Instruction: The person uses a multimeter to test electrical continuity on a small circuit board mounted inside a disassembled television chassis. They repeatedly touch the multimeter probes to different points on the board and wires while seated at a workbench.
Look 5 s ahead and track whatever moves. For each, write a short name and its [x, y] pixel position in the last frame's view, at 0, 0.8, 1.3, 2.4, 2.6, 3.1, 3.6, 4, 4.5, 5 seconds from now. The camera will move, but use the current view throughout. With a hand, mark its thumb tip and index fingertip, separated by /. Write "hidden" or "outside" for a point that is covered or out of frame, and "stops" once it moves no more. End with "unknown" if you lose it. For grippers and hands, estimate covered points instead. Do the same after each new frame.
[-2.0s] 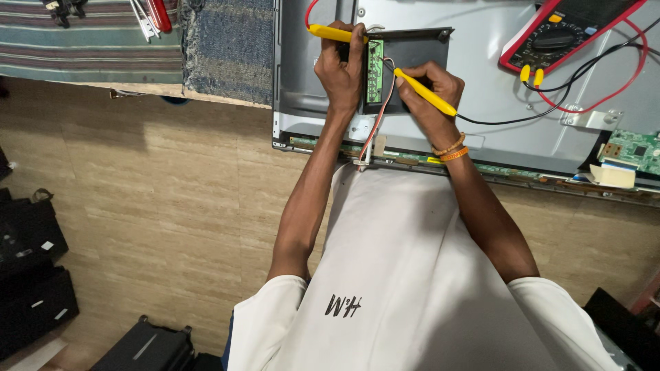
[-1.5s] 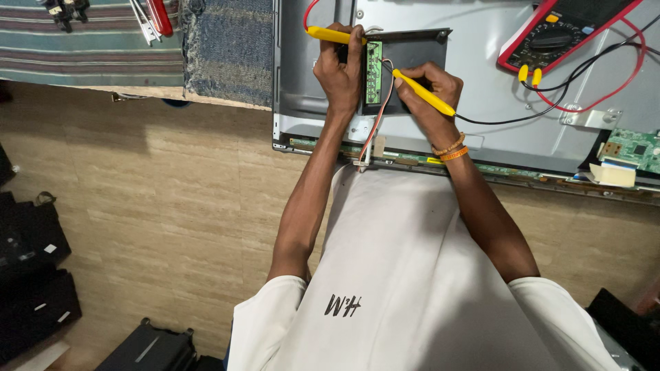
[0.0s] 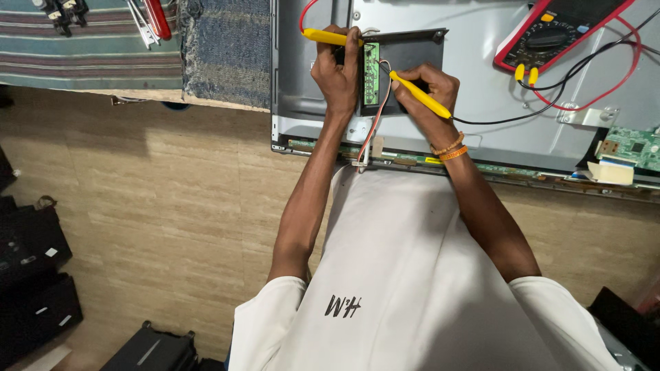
yellow test probe with red lead: [330, 37] [331, 37] [333, 38] [339, 68] [333, 66] [338, 58] [339, 55] stops
yellow test probe with black lead: [421, 95] [421, 94] [429, 92] [424, 106] [424, 106] [423, 105] [423, 105] [424, 105] [416, 103] [413, 106]
left hand: [355, 34]/[349, 31] [356, 35]/[349, 32] [356, 34]/[350, 31] [363, 58]/[353, 55] [359, 55]/[350, 53] [362, 50]/[355, 45] [365, 49]/[356, 43] [363, 48]/[357, 41] stops

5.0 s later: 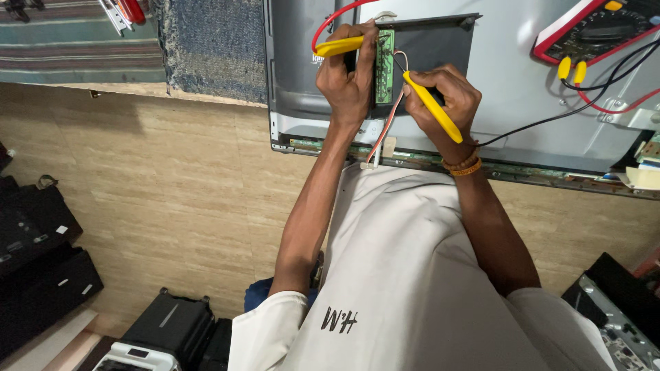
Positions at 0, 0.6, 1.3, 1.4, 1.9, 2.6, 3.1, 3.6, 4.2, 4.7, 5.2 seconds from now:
yellow test probe with black lead: [433, 106] [434, 109] [440, 105] [440, 106] [441, 103] [446, 101] [448, 91] [438, 93] stops
right hand: [410, 84]/[414, 77] [411, 85]/[414, 81] [416, 85]/[419, 75] [415, 84]/[419, 76] [415, 83]/[420, 73] [421, 80]/[428, 71] [423, 70]/[432, 60] [414, 74]/[422, 63] stops

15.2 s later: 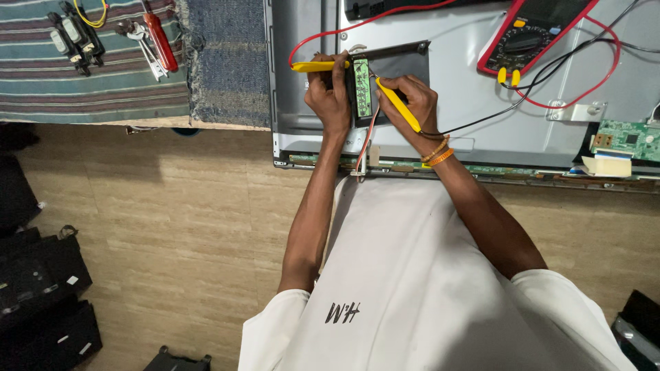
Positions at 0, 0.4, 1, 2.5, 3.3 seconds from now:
yellow test probe with red lead: [318, 66] [314, 59] [465, 63] [475, 93] [475, 93]
yellow test probe with black lead: [398, 104] [416, 96] [457, 110] [486, 98] [486, 98]
red, white and black wire bundle: [370, 128] [370, 128] [370, 128] [370, 145] [369, 177]
left hand: [340, 60]/[336, 54] [339, 54]/[336, 54] [458, 108]/[457, 78] [370, 183]/[368, 183] [374, 201]/[385, 203]
right hand: [379, 91]/[383, 82] [394, 83]/[397, 74] [461, 86]/[463, 77] [424, 215]/[427, 199] [392, 211]/[396, 203]

